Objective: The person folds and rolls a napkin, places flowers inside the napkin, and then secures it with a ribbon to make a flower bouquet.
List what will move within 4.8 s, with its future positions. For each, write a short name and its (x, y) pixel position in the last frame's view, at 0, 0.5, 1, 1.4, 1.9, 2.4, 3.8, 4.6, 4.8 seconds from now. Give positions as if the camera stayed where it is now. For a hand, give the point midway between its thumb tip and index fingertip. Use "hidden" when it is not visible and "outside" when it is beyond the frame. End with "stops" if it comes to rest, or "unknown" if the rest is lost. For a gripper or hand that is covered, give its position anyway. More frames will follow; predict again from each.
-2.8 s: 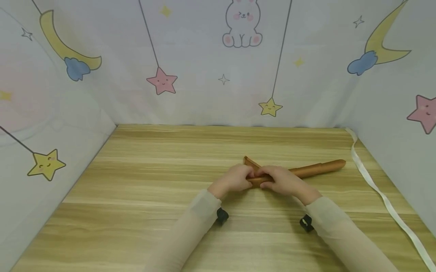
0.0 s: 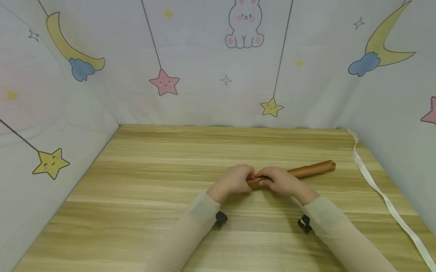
brown satin napkin: (290, 173) (291, 175) (290, 174) (287, 174) (283, 172) (282, 170) (259, 167) (251, 170) (249, 172)
left hand: (247, 185) (246, 183) (246, 187) (242, 184) (240, 186) (237, 182) (240, 190) (237, 199) (238, 202)
right hand: (253, 179) (252, 182) (251, 180) (247, 183) (245, 182) (243, 179) (239, 185) (238, 186) (237, 189)

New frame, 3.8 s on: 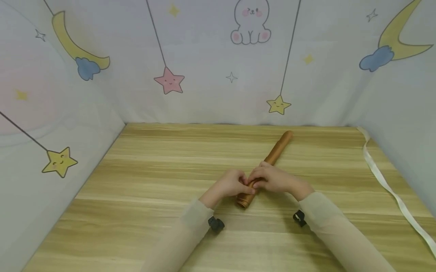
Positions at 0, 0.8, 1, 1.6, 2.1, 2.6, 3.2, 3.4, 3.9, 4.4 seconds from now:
brown satin napkin: (266, 165) (258, 169) (256, 171) (255, 174) (252, 176) stops
left hand: (247, 189) (244, 198) (244, 201) (245, 205) (244, 209) (245, 209) (245, 207) (245, 206) (245, 204) (245, 201)
right hand: (246, 184) (245, 184) (244, 187) (244, 191) (243, 193) (245, 191) (253, 188) (259, 185) (287, 176) (332, 169)

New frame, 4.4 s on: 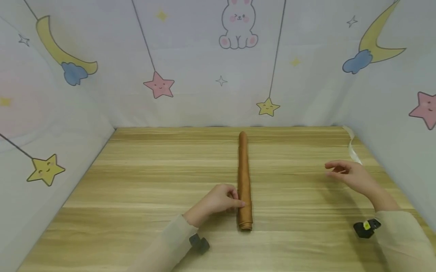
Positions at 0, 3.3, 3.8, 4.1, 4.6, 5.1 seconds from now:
white ribbon: (356, 156) (378, 201) (358, 191) (349, 192) (330, 189) (317, 193)
left hand: (237, 202) (238, 204) (239, 204) (239, 203) (240, 201) (248, 189)
right hand: (319, 168) (353, 174) (332, 165) (316, 165) (301, 166) (284, 173)

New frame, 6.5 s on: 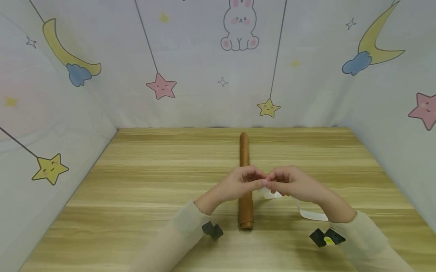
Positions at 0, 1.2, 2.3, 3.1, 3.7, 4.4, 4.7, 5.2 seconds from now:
white ribbon: (290, 191) (270, 183) (265, 166) (260, 153) (258, 139) (255, 133) (253, 131) (252, 136)
left hand: (261, 181) (243, 181) (216, 160) (203, 148) (205, 137) (210, 128) (212, 126) (211, 131)
right hand: (262, 185) (273, 184) (297, 171) (308, 160) (302, 144) (290, 135) (284, 131) (281, 134)

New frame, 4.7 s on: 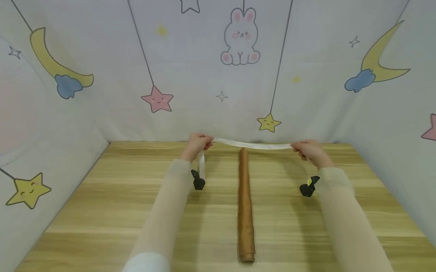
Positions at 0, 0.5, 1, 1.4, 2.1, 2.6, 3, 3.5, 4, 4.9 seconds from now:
white ribbon: (253, 146) (252, 151) (252, 153) (250, 155) (250, 160) (250, 163) (250, 168) (250, 175) (251, 182) (252, 191)
left hand: (210, 139) (209, 145) (207, 150) (203, 152) (201, 156) (199, 160) (198, 164) (198, 171) (196, 179) (195, 187)
right hand: (286, 146) (282, 149) (283, 157) (286, 160) (287, 164) (288, 169) (288, 172) (290, 179) (293, 187) (296, 195)

